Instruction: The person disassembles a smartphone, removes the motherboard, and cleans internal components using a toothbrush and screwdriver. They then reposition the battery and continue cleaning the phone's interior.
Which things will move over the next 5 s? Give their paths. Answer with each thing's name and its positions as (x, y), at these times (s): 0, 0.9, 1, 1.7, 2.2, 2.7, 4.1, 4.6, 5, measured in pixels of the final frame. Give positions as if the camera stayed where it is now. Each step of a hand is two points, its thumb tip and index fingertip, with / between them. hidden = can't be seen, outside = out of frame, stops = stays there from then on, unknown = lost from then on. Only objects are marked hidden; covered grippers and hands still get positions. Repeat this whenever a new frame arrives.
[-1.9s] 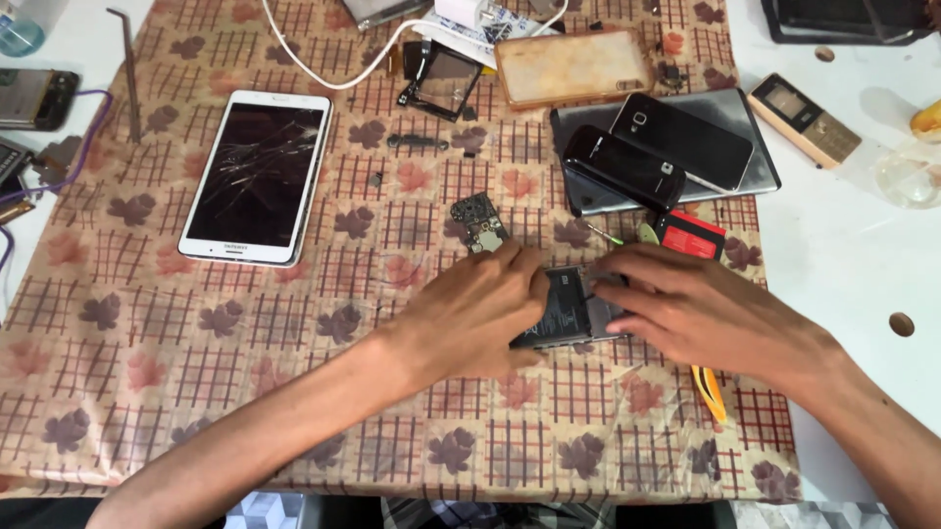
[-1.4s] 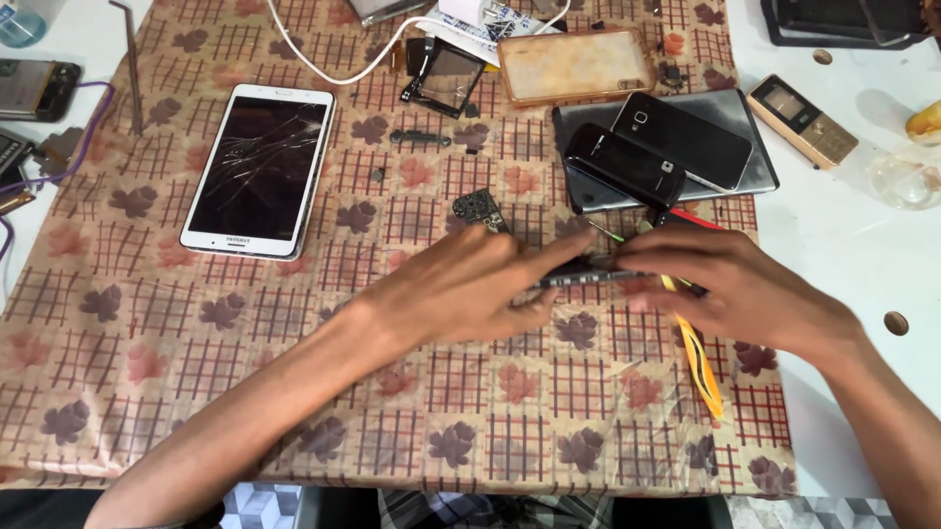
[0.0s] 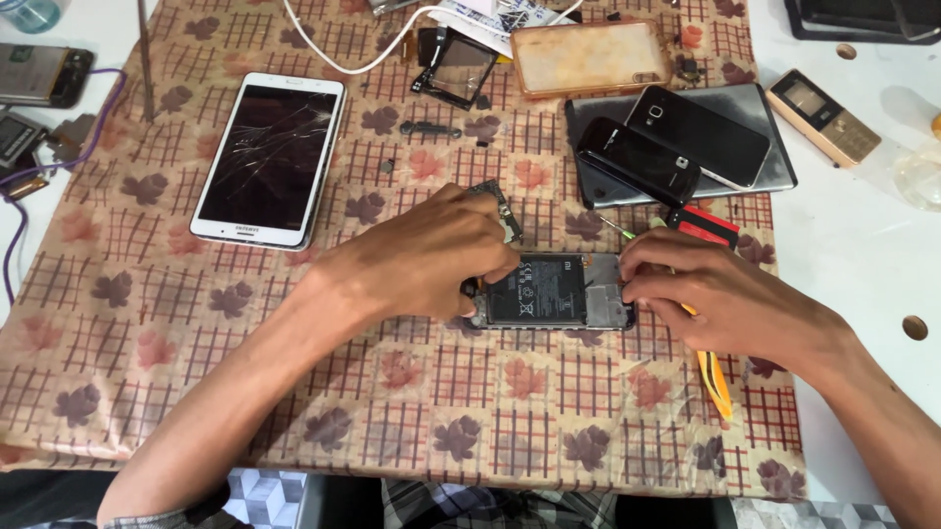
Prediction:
opened smartphone chassis: (547, 291) (577, 300) (583, 296) (594, 266) (612, 233) (612, 245) (611, 258) (603, 280) (570, 302)
black phone battery: (537, 289) (574, 298) (578, 296) hidden hidden hidden hidden hidden (570, 300)
left hand: (443, 291)/(470, 282) (503, 285)/(530, 288) (524, 298)/(527, 284) (536, 258)/(550, 260) (527, 196)/(557, 182) (542, 210)/(566, 197) (579, 248)/(583, 232) (549, 245)/(561, 246) (521, 335)/(534, 281)
right hand: (651, 303)/(631, 303) (591, 350)/(569, 270) (608, 350)/(580, 269) (645, 274)/(601, 251) (664, 225)/(607, 237) (651, 237)/(610, 248) (626, 255)/(598, 248) (600, 303)/(588, 260) (591, 363)/(567, 288)

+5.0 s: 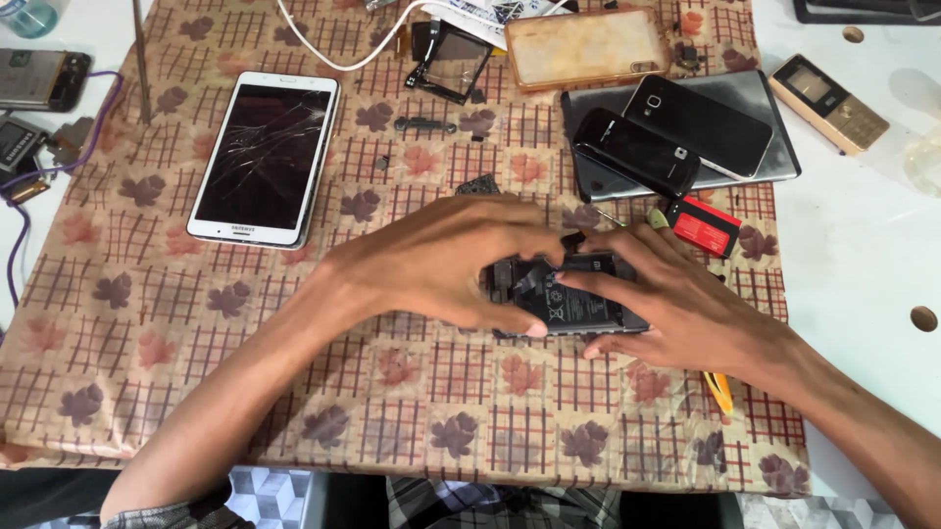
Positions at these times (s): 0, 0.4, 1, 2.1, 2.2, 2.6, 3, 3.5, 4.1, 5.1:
black and green screwdriver: (623, 228) (623, 228) (623, 228) (646, 241) (646, 239) (646, 249) (653, 221) (686, 236) (681, 271) (667, 273)
left hand: (520, 331)/(533, 277) (524, 338)/(569, 237) (545, 353)/(587, 258) (531, 352)/(561, 275) (529, 351)/(557, 265) (530, 354)/(560, 261) (524, 356)/(559, 265) (526, 358)/(553, 254) (524, 356)/(554, 252) (517, 354)/(548, 257)
right hand: (594, 359)/(569, 283) (604, 366)/(569, 291) (681, 307)/(715, 287) (642, 269)/(642, 233) (641, 267)/(647, 236) (645, 256)/(656, 243) (658, 229)/(661, 216) (685, 257)/(669, 220) (677, 291)/(681, 267) (674, 282)/(678, 289)

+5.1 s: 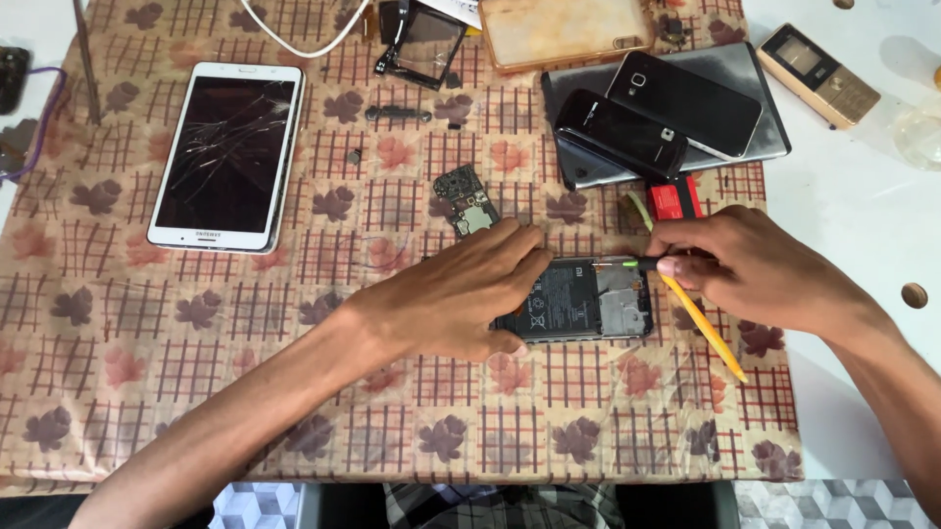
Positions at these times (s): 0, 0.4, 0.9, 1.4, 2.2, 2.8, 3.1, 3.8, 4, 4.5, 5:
black and green screwdriver: (650, 263) (638, 265) (640, 266) (636, 256) (634, 344) (625, 344) (637, 345) (634, 350) (631, 350) (643, 372) (668, 374)
right hand: (658, 268)/(662, 276) (701, 289)/(648, 255) (649, 267)/(651, 279) (670, 259)/(638, 243) (711, 358)/(668, 343) (681, 378)/(655, 339) (710, 403)/(672, 340) (702, 385)/(667, 339) (684, 386)/(663, 343) (668, 395)/(644, 350) (688, 400)/(641, 344)

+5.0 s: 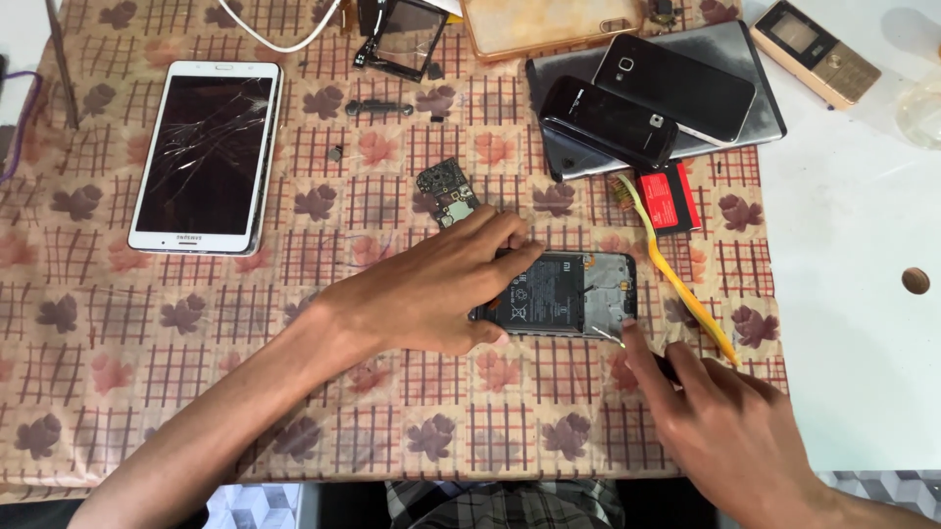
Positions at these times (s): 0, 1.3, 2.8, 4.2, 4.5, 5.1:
black and green screwdriver: (659, 363) (628, 351) (610, 329) (600, 337) (605, 346) (598, 345)
left hand: (492, 344)/(528, 247) (498, 354)/(522, 245) (483, 328)/(529, 248) (477, 320)/(531, 254) (488, 331)/(528, 249) (481, 309)/(541, 247)
right hand: (679, 388)/(631, 333) (653, 359)/(629, 314) (619, 338)/(602, 333) (634, 349)/(617, 338) (645, 376)/(624, 339) (626, 362)/(615, 358)

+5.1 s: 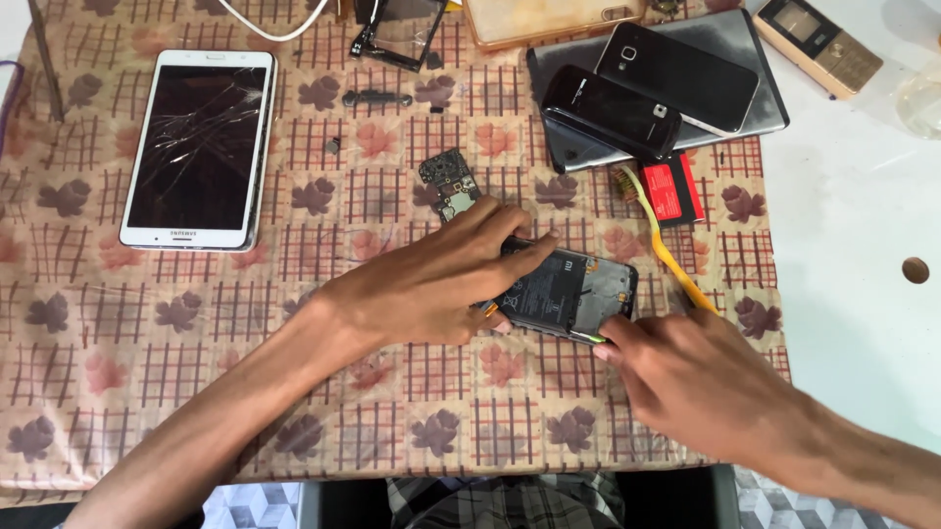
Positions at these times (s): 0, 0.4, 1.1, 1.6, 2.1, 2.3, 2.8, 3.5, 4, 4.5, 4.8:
opened smartphone chassis: (548, 289) (546, 283) (545, 275) (548, 261) stops
black and green screwdriver: (601, 341) (606, 340) (595, 322) (611, 309) (639, 322) (635, 314) (639, 314) (611, 306) (609, 297) (624, 296) (617, 307)
black phone battery: (544, 288) (542, 281) (542, 275) (545, 259) stops
left hand: (485, 304)/(547, 241) (493, 318)/(543, 240) (509, 315)/(539, 228) (521, 306)/(531, 218) (532, 306)/(526, 216) (534, 310)/(528, 219) (533, 308)/(530, 218) (534, 308)/(531, 214) (532, 309)/(529, 216) (529, 308)/(528, 218) (536, 305)/(531, 214)
right hand: (630, 358)/(618, 353) (620, 355)/(626, 342) (650, 358)/(620, 343) (619, 332)/(641, 348) (690, 375)/(653, 315) (677, 356)/(637, 302) (685, 349)/(649, 312) (672, 356)/(630, 302) (663, 351)/(632, 296) (622, 315)/(627, 315) (612, 318)/(614, 318)

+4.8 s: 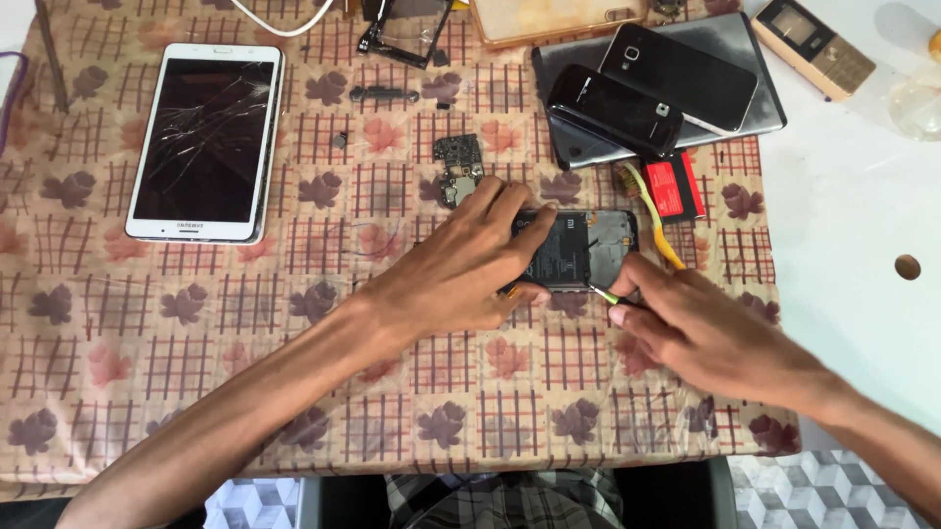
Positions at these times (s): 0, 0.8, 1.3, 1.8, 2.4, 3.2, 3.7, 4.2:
opened smartphone chassis: (551, 250) (550, 247) (553, 245) (590, 239) (543, 247) (572, 244) (547, 243) (548, 253)
black and green screwdriver: (620, 303) (616, 298) (614, 295) (610, 296) (610, 297) (729, 272) (730, 231) (713, 244)
black phone battery: (553, 250) (553, 247) (557, 245) hidden hidden hidden (529, 237) (527, 241)
left hand: (542, 300)/(538, 211) (542, 299)/(535, 210) (554, 291)/(534, 202) (549, 267)/(531, 237) (547, 269)/(535, 249) (572, 279)/(528, 244) (527, 268)/(598, 254) (543, 282)/(562, 289)
right hand: (616, 313)/(617, 314) (609, 311)/(614, 294) (606, 311)/(606, 292) (607, 315)/(608, 297) (600, 313)/(604, 295) (704, 289)/(692, 256) (708, 242)/(713, 207) (702, 259)/(711, 228)

